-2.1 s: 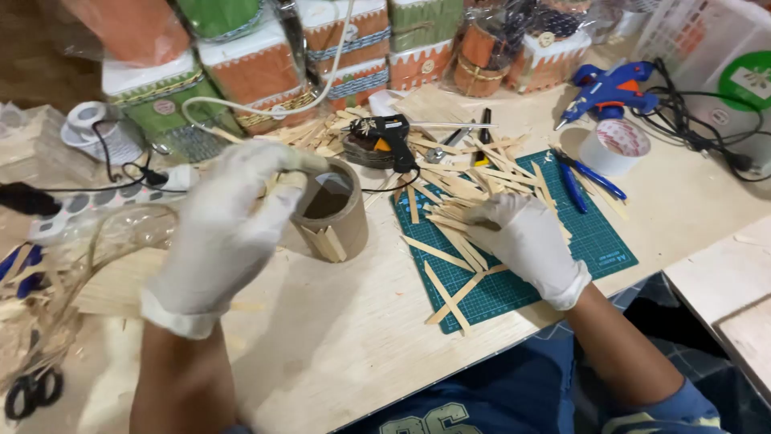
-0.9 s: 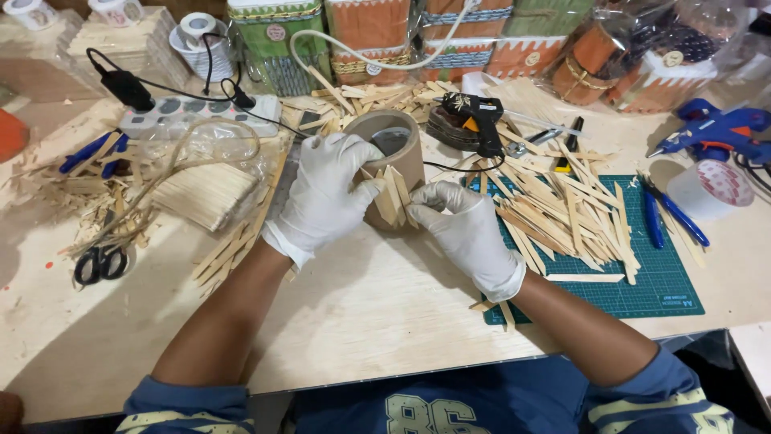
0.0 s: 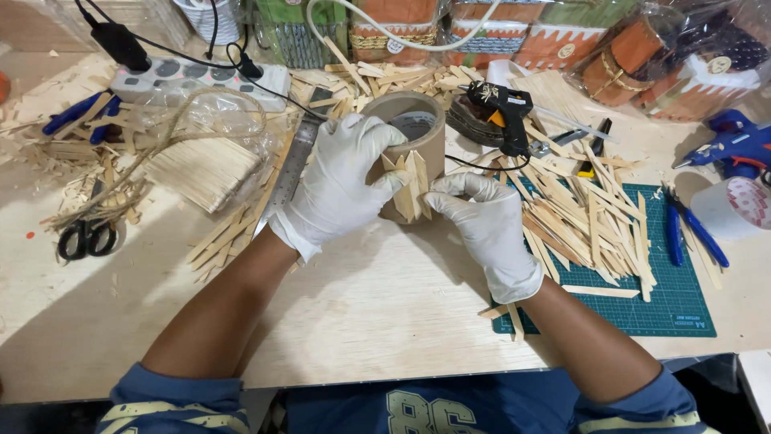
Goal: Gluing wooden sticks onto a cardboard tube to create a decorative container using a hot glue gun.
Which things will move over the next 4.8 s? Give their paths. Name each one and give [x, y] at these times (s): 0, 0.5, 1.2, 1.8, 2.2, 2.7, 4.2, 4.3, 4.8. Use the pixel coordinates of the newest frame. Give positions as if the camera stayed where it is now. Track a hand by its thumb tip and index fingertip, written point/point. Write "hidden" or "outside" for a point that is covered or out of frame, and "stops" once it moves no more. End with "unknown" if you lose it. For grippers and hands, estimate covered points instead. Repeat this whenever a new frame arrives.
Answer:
pointed wooden stick: [406, 187] [428, 172] [430, 163] [416, 185] [418, 187] [416, 183] [409, 190] stops
left hand: [408, 176]/[403, 142] [409, 179]/[402, 145] [412, 177]/[403, 147] [417, 179]/[405, 150] [416, 185]/[412, 156] [414, 180]/[404, 150] [397, 182]/[405, 153] stops
right hand: [420, 196]/[432, 189] [435, 190]/[439, 185] [431, 184]/[440, 177] [424, 193]/[434, 190] [420, 197]/[428, 197] [435, 190]/[440, 191] [418, 202]/[429, 191] stops

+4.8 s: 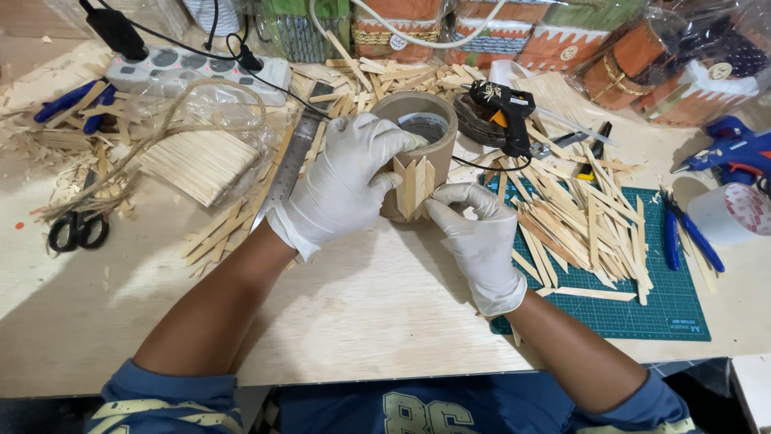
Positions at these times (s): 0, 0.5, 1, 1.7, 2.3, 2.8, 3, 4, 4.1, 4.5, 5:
cardboard tube: [416, 154] [415, 153] [419, 153] [422, 147] [418, 156] [419, 159] [419, 157] [415, 146] [416, 146] [432, 152] [432, 154]
pointed wooden stick: [411, 189] [414, 189] [415, 189] [420, 178] [416, 193] [418, 195] [418, 196] [452, 174] [442, 183] [430, 189] [420, 196]
left hand: [403, 184]/[414, 152] [407, 183]/[417, 154] [409, 185]/[426, 147] [420, 173]/[422, 132] [410, 192]/[415, 157] [412, 193]/[417, 162] [413, 195]/[418, 162] [422, 186]/[421, 143] [424, 184]/[423, 142] [432, 184]/[439, 156] [421, 183]/[433, 145]
right hand: [421, 202]/[431, 197] [427, 194]/[435, 192] [425, 195]/[434, 189] [431, 186]/[441, 180] [426, 200]/[435, 196] [429, 201]/[438, 198] [432, 199]/[440, 197] [445, 185]/[456, 182] [444, 188]/[453, 187] [425, 202]/[435, 199] [414, 207]/[421, 203]

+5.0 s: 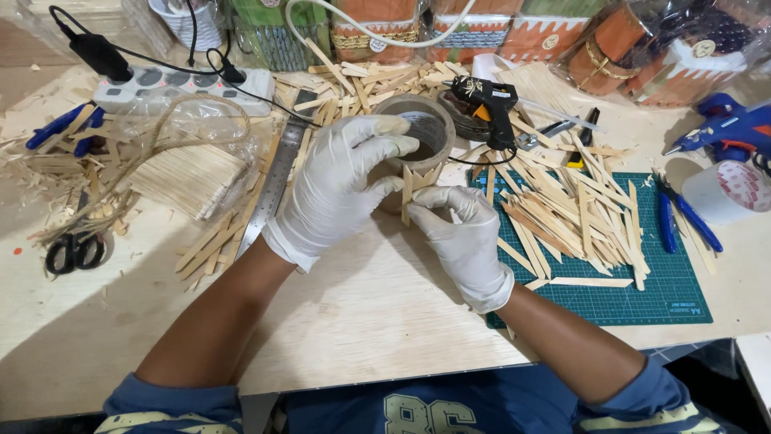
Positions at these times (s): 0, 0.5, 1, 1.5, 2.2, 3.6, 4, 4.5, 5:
cardboard tube: [411, 153] [409, 151] [409, 151] [409, 151] [410, 149] [381, 151] [370, 155] [367, 156] [379, 155]
pointed wooden stick: [407, 195] [405, 200] [405, 194] [403, 195] [403, 189] [395, 177] [380, 179] [374, 180] [393, 171]
left hand: [405, 182]/[413, 145] [416, 191]/[406, 180] [409, 191]/[415, 171] [410, 178]/[404, 168] [400, 186]/[401, 157] [390, 167]/[376, 141] [383, 166]/[368, 133] [372, 169]/[362, 135] [390, 155]/[371, 131]
right hand: [402, 207]/[408, 202] [401, 212]/[408, 205] [387, 227]/[391, 235] [402, 220]/[409, 236] [399, 211]/[397, 229] [410, 200]/[427, 176] [398, 210]/[418, 185] [393, 218]/[414, 194] [391, 208]/[420, 194]

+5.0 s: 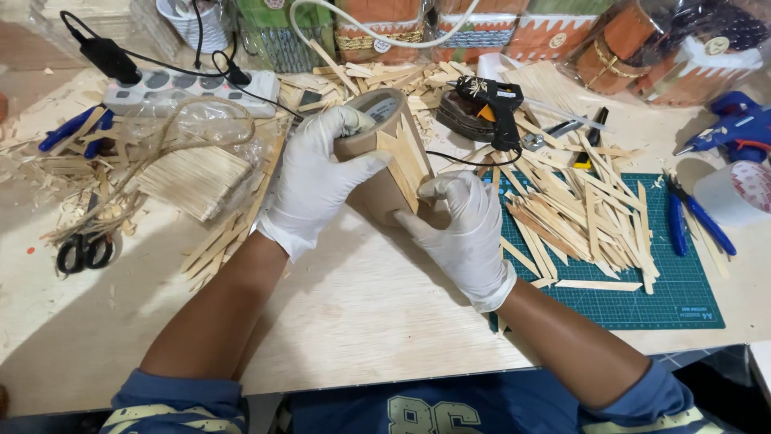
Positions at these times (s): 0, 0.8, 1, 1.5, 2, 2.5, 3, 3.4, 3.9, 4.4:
pointed wooden stick: [398, 172] [394, 168] [391, 163] [418, 153] [383, 179] [387, 180] [389, 182] [390, 183] [404, 188] [433, 178]
left hand: [395, 157]/[375, 133] [392, 161]/[368, 131] [397, 158]/[367, 122] [379, 161]/[370, 117] [377, 163]/[368, 127] [394, 158]/[379, 129] [401, 161]/[379, 128] [400, 163]/[378, 129] [406, 168]/[392, 141] [411, 180]/[403, 158]
right hand: [396, 209]/[424, 195] [414, 203]/[421, 197] [422, 189]/[425, 189] [429, 187]/[429, 175] [411, 206]/[416, 193] [412, 209]/[415, 196] [409, 213]/[412, 189] [415, 214]/[416, 191] [401, 209]/[412, 189] [434, 193]/[444, 191]

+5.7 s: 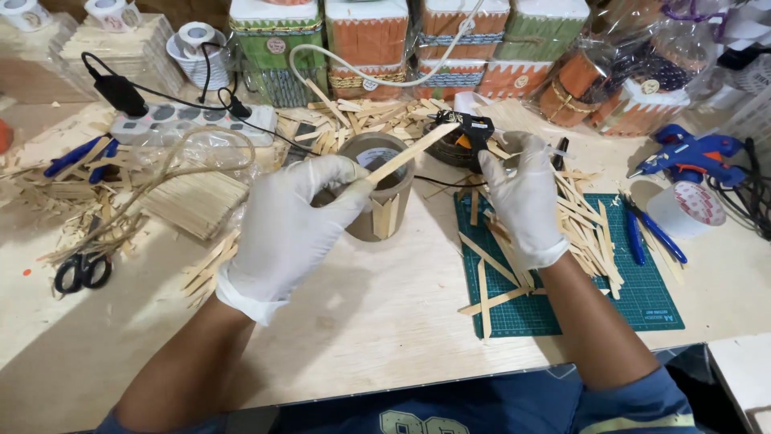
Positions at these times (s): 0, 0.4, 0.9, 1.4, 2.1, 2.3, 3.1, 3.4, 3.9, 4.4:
pointed wooden stick: [404, 158] [461, 240] [450, 232] [436, 219] [431, 214] [431, 212] [430, 216] stops
black hot glue gun: [471, 131] [468, 132] [483, 124] [503, 139] [507, 145] [506, 156] [471, 184] [470, 185] [476, 182] [481, 188]
left hand: [369, 186]/[369, 186] [434, 270]/[438, 265] [429, 262]/[435, 261] [425, 251]/[432, 249] [420, 250]/[429, 242] [420, 247]/[428, 244] [424, 247]/[430, 243] stops
right hand: [485, 150]/[509, 137] [471, 144]/[489, 137] [483, 146]/[490, 141] [490, 174]/[496, 152] [527, 146]/[506, 146] [522, 155]/[509, 168] [479, 181]/[475, 187] [481, 184]/[477, 181] [471, 196]/[474, 185] [470, 207]/[474, 191]

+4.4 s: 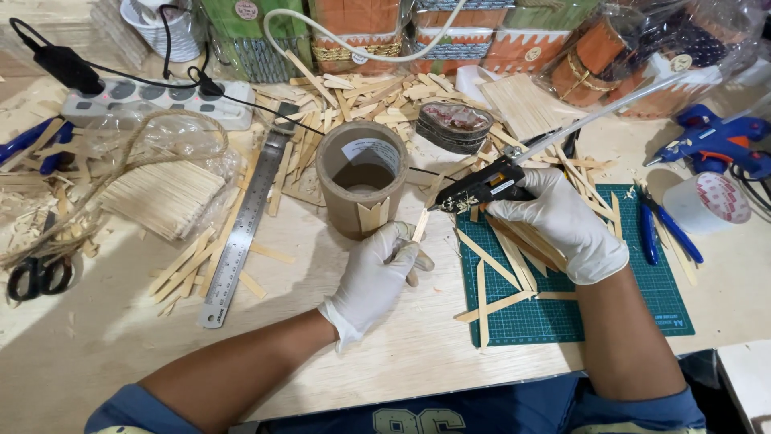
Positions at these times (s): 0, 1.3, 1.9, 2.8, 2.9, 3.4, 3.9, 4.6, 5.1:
left hand: [414, 248]/[424, 238] [414, 249]/[424, 240] [415, 249]/[424, 241] [421, 254]/[424, 251] [419, 254]/[420, 252] [414, 256]/[417, 252] [415, 262]/[417, 259] stops
right hand: [471, 207]/[477, 188] [472, 205]/[476, 202] [470, 204]/[478, 207] [478, 210]/[486, 208] [474, 211]/[485, 208] [478, 206]/[483, 202] [481, 196]/[485, 195] [480, 192]/[483, 196] [485, 189]/[487, 195]

